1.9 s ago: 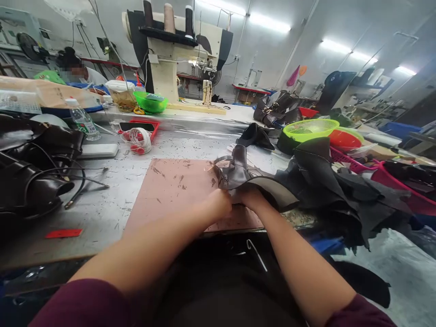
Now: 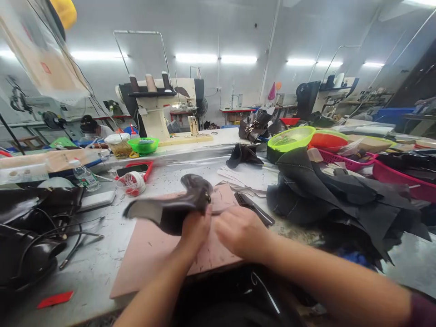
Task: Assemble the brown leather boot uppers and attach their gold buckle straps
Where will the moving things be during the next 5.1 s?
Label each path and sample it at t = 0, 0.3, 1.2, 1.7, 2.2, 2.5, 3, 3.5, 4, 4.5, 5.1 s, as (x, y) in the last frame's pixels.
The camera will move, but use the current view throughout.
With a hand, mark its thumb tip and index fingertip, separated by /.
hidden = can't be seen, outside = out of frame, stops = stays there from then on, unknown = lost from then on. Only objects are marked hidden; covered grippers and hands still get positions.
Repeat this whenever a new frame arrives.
dark brown leather boot upper with gold buckle straps: (178, 207) (191, 206) (188, 208) (188, 219) (193, 250) (195, 256) (200, 262) (194, 265) (195, 271) (195, 272) (199, 255)
left hand: (211, 206)/(213, 213) (203, 212)/(203, 205) (195, 220)/(201, 204) (209, 230)/(208, 215) (146, 278)/(144, 262) (170, 257)/(178, 252) (154, 276)/(151, 274) (184, 264)/(190, 261) (193, 261)/(188, 253) (199, 250)/(196, 244) (196, 240)/(196, 239)
right hand: (214, 231)/(213, 227) (217, 222)/(216, 190) (219, 221)/(213, 200) (209, 228)/(199, 218) (232, 257)/(222, 240) (256, 201)/(253, 196) (289, 191)/(270, 193) (203, 249)/(200, 250) (205, 248)/(200, 253) (195, 249)/(190, 256) (222, 227)/(213, 227)

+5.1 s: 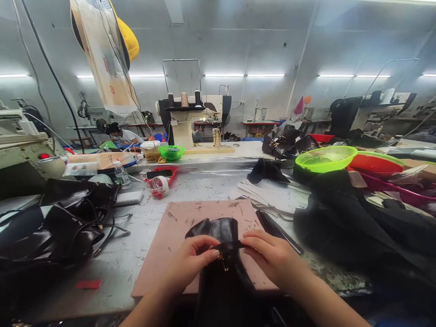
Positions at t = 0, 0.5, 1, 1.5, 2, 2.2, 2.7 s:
left hand: (222, 253)/(222, 252) (226, 253)/(223, 250) (223, 248)/(218, 248) (222, 246)/(217, 245) (222, 251)/(218, 244) (223, 254)/(220, 249) (224, 259)/(225, 257)
right hand: (249, 244)/(239, 243) (233, 247)/(220, 241) (230, 241)/(219, 236) (235, 246)/(229, 243) (232, 271)/(232, 275) (234, 256)/(229, 251) (239, 249)/(237, 244)

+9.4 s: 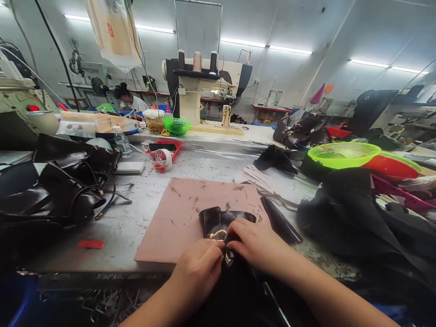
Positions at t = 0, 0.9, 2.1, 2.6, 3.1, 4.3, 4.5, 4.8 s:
dark brown leather boot upper with gold buckle straps: (232, 268) (233, 268) (232, 267) (233, 234) (233, 210) (233, 260) stops
left hand: (219, 255)/(225, 260) (223, 260)/(236, 266) (225, 230)/(221, 227) unknown

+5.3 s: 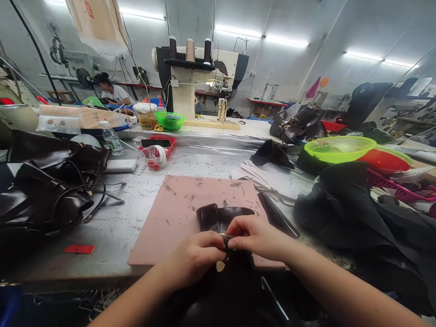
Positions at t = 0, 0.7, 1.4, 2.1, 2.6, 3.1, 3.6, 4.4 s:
dark brown leather boot upper with gold buckle straps: (232, 268) (225, 270) (224, 262) (272, 208) (228, 214) (236, 206) (239, 204) (232, 213)
narrow dark leather strip: hidden hidden hidden hidden hidden (268, 206) (275, 204) (256, 237)
left hand: (219, 255)/(228, 264) (210, 257)/(218, 264) (202, 242)/(213, 241) (272, 174)/(257, 176) (210, 227)/(218, 229) (231, 223)/(236, 211) (227, 221)/(228, 211) (264, 234)/(249, 245)
right hand: (230, 247)/(229, 240) (234, 247)/(230, 240) (246, 217)/(244, 215) (310, 210)/(269, 202) (248, 224)/(238, 220) (266, 197)/(266, 199) (280, 202)/(280, 200) (264, 246)/(263, 256)

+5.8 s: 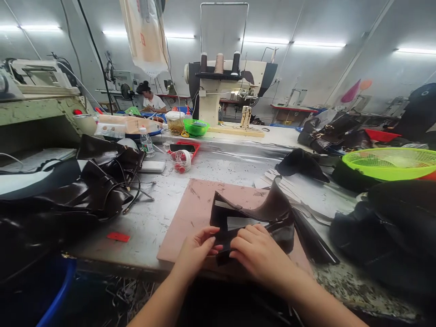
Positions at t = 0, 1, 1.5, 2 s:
narrow dark leather strip: (228, 236) (238, 243) (242, 247) (246, 244)
left hand: (220, 237)/(219, 229) (234, 250)/(233, 238) (241, 258)/(232, 263) (246, 261)/(252, 252)
right hand: (233, 247)/(234, 250) (247, 244)/(252, 248) (253, 246)/(260, 249) (259, 242)/(263, 250)

